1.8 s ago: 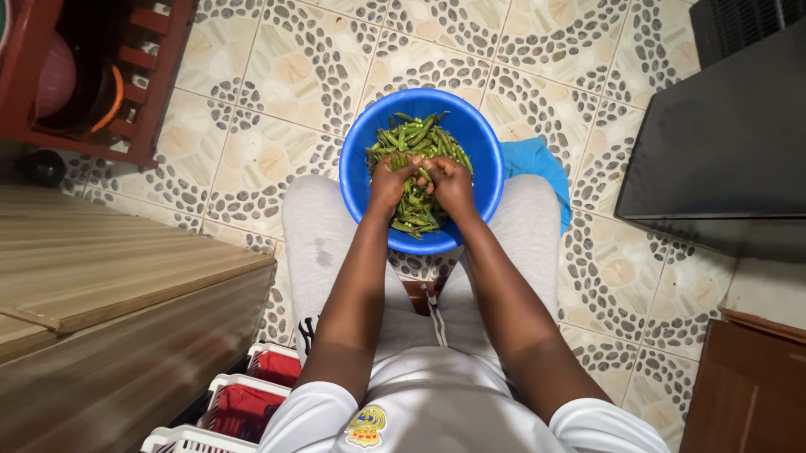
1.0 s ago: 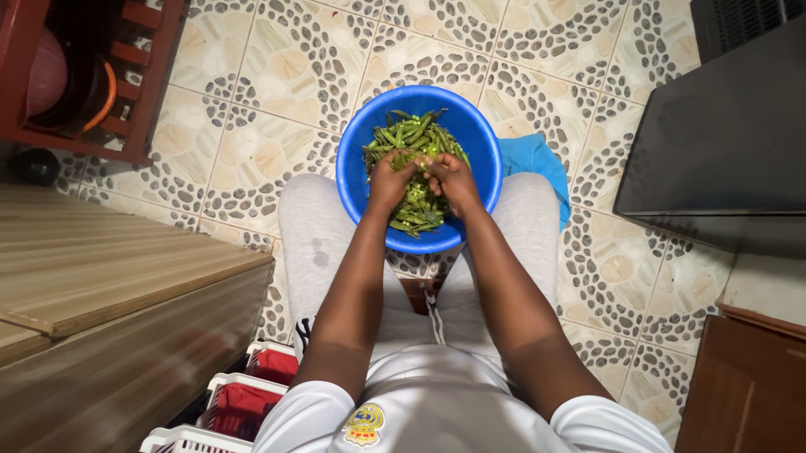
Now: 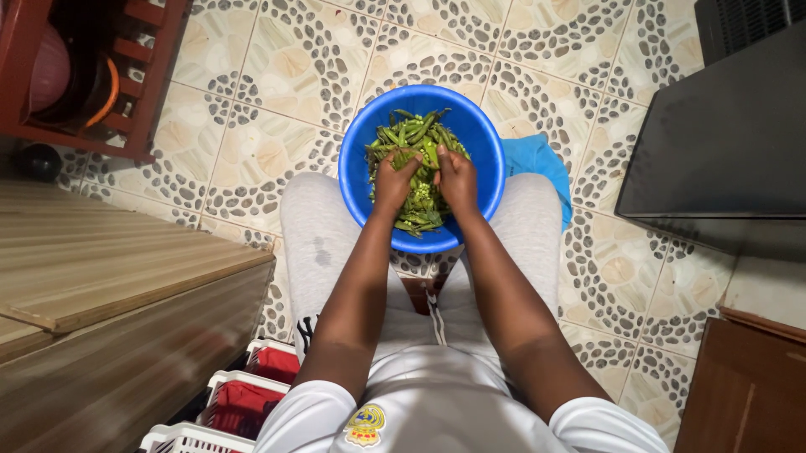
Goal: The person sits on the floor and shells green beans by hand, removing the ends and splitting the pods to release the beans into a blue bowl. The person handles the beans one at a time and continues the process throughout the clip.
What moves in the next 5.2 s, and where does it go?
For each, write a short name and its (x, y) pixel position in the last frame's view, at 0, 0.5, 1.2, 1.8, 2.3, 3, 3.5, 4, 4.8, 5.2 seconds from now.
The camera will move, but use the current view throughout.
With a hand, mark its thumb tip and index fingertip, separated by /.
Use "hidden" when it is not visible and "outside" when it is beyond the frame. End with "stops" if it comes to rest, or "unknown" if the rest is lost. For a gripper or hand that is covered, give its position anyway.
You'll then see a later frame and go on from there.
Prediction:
handful of empty green pods: (402, 159) (370, 151) (381, 153) (407, 166) (419, 172) (399, 159) (411, 160) (402, 161) (399, 174) (397, 176)
left hand: (421, 154)/(417, 152) (391, 136)/(386, 138) (403, 149)/(399, 151) (425, 166)/(424, 166) (432, 175)/(425, 167) (418, 153)/(417, 155) (431, 162)/(425, 163) (417, 157)/(413, 161) (403, 137)/(386, 153) (389, 147)/(394, 154)
right hand: (442, 146)/(432, 166) (417, 164)/(416, 153) (410, 202)/(414, 194) (434, 159)/(438, 154) (440, 166)/(441, 165) (421, 162)/(424, 159) (442, 147)/(447, 137) (435, 150)/(438, 143) (424, 180)/(428, 186) (426, 171)/(432, 160)

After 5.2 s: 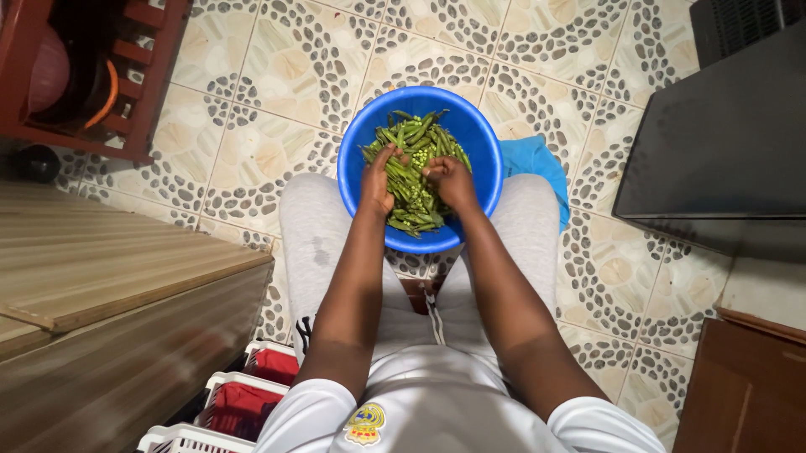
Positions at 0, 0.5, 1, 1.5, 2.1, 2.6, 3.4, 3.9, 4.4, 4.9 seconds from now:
handful of empty green pods: (395, 176) (404, 162) (396, 156) (393, 155) (394, 155) (394, 155) (399, 175) (405, 161) stops
green bean pod: (429, 169) (423, 167) (431, 156) (435, 152) (434, 149) hidden hidden hidden hidden hidden
left hand: (388, 147)/(393, 154) (426, 162)/(419, 163) (415, 149)/(407, 152) (412, 147)/(401, 146) (413, 147)/(401, 146) (421, 152)/(410, 150) (397, 149)/(396, 150) (427, 158)/(418, 157) (429, 147)/(400, 156) (426, 156)/(416, 156)
right hand: (425, 171)/(430, 161) (421, 169)/(423, 163) (432, 153)/(436, 149) (429, 158)/(432, 147) (425, 156)/(431, 154) (422, 172)/(418, 162) (430, 169)/(438, 154) (420, 172)/(427, 162) (432, 157)/(431, 159) (429, 155)/(428, 162)

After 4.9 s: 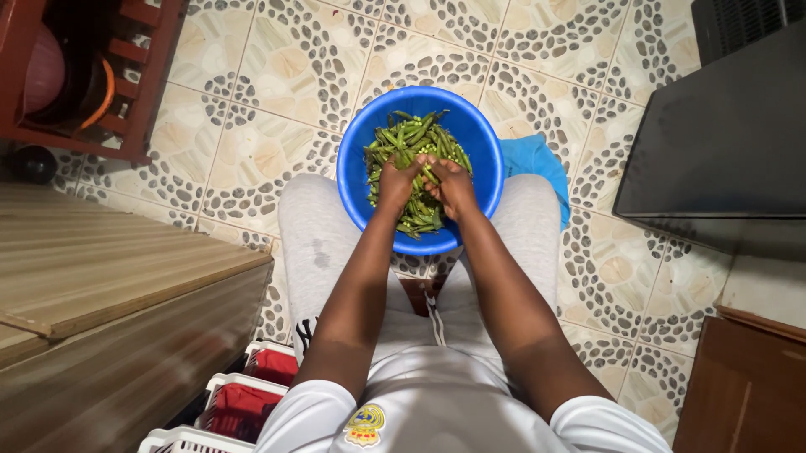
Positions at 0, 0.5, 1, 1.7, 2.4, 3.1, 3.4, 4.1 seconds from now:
handful of empty green pods: (402, 160) (390, 155) (405, 174) (418, 165) (420, 166) (401, 157) (392, 157) (420, 180)
left hand: (426, 157)/(417, 157) (420, 148)/(410, 143) (413, 139)/(383, 152) (436, 164)/(430, 155) (439, 166)/(434, 160) (423, 151)/(419, 149) (422, 142)/(407, 142) (428, 150)/(401, 159)
right hand: (429, 156)/(428, 163) (428, 161)/(430, 155) (421, 164)/(417, 150) (441, 146)/(445, 138) (433, 152)/(437, 144) (432, 149)/(438, 143) (427, 163)/(431, 156) (418, 140)/(422, 152)

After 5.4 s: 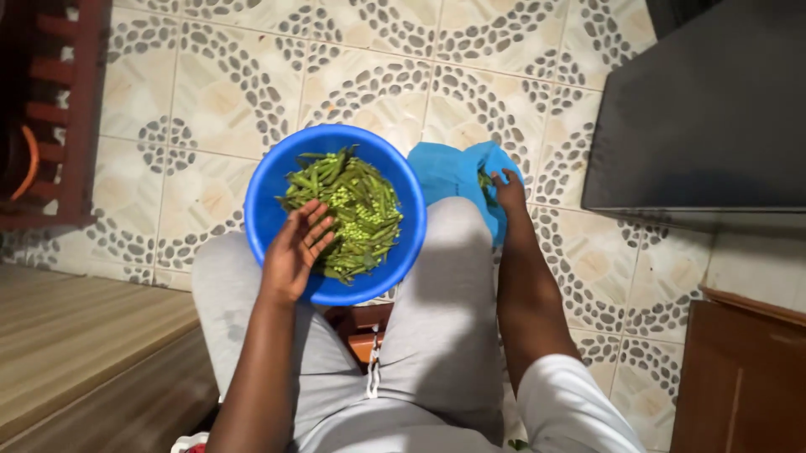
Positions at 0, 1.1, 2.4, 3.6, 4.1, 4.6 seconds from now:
small bunch of split green pods: hidden hidden (395, 194) (396, 191) (400, 193) (428, 192)
left hand: (295, 214)/(316, 203) (388, 178)/(371, 175) (396, 179)/(390, 173) (378, 181)/(377, 170) (391, 182)/(390, 177) (404, 222)/(396, 217)
right hand: (491, 170)/(503, 167) (387, 188)/(392, 170) (392, 199)/(396, 203) (389, 195)/(394, 193) (387, 198)/(390, 182) (413, 188)/(414, 188)

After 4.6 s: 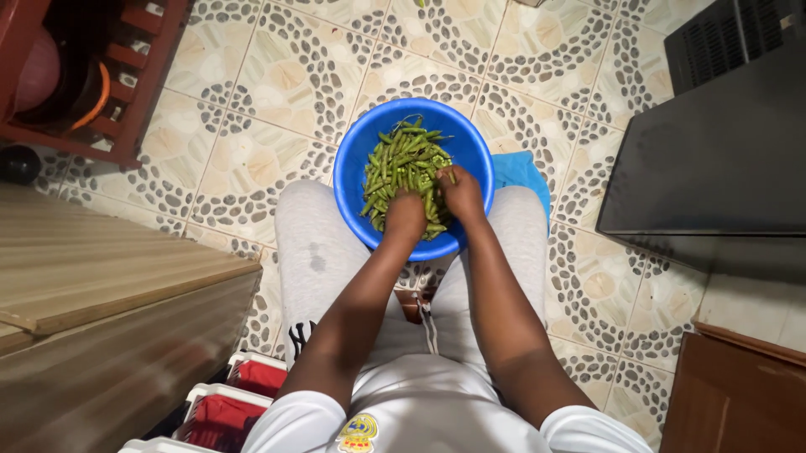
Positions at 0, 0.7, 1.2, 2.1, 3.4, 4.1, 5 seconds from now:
small bunch of split green pods: (451, 177) (438, 178) (437, 175) (434, 175) (451, 183) (434, 183) (433, 176)
left hand: (423, 208)/(415, 202) (419, 181)/(417, 176) (422, 185)/(421, 177) (408, 176)/(409, 169) (411, 180)/(411, 172) (429, 179)/(430, 180) (438, 180)/(434, 179)
right hand: (437, 173)/(438, 173) (427, 179)/(426, 174) (427, 180)/(427, 178) (419, 179)/(427, 172) (451, 161)/(445, 160) (431, 162)/(426, 155) (441, 156)/(436, 150)

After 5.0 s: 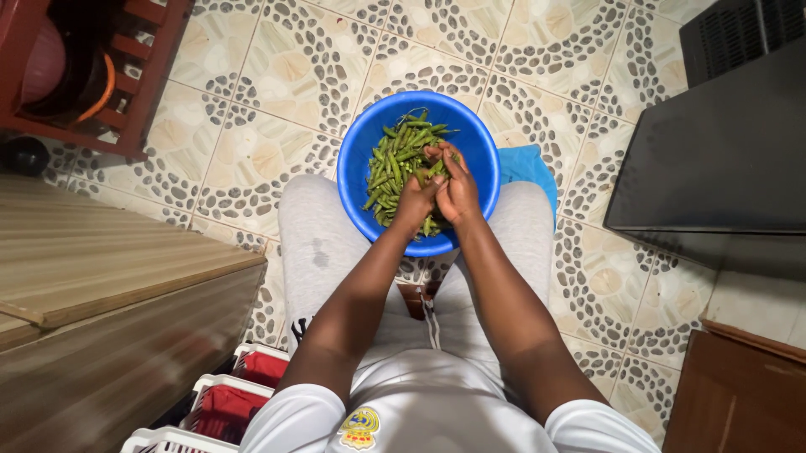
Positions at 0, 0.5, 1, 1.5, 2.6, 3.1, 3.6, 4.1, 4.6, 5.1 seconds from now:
left hand: (443, 174)/(439, 173) (437, 184)/(433, 178) (421, 174)/(427, 169) (427, 175)/(437, 184) (423, 174)/(422, 170) (417, 169)/(413, 158) (427, 178)/(420, 154) (421, 185)/(421, 192) (420, 168)/(418, 167) (417, 161)/(422, 156)
right hand: (446, 150)/(441, 143) (430, 158)/(425, 154) (423, 162)/(429, 154) (430, 168)/(434, 166) (425, 164)/(430, 162) (419, 167)/(425, 160) (429, 159)/(430, 158) (427, 192)/(438, 192) (418, 185)/(418, 180) (417, 180)/(416, 173)

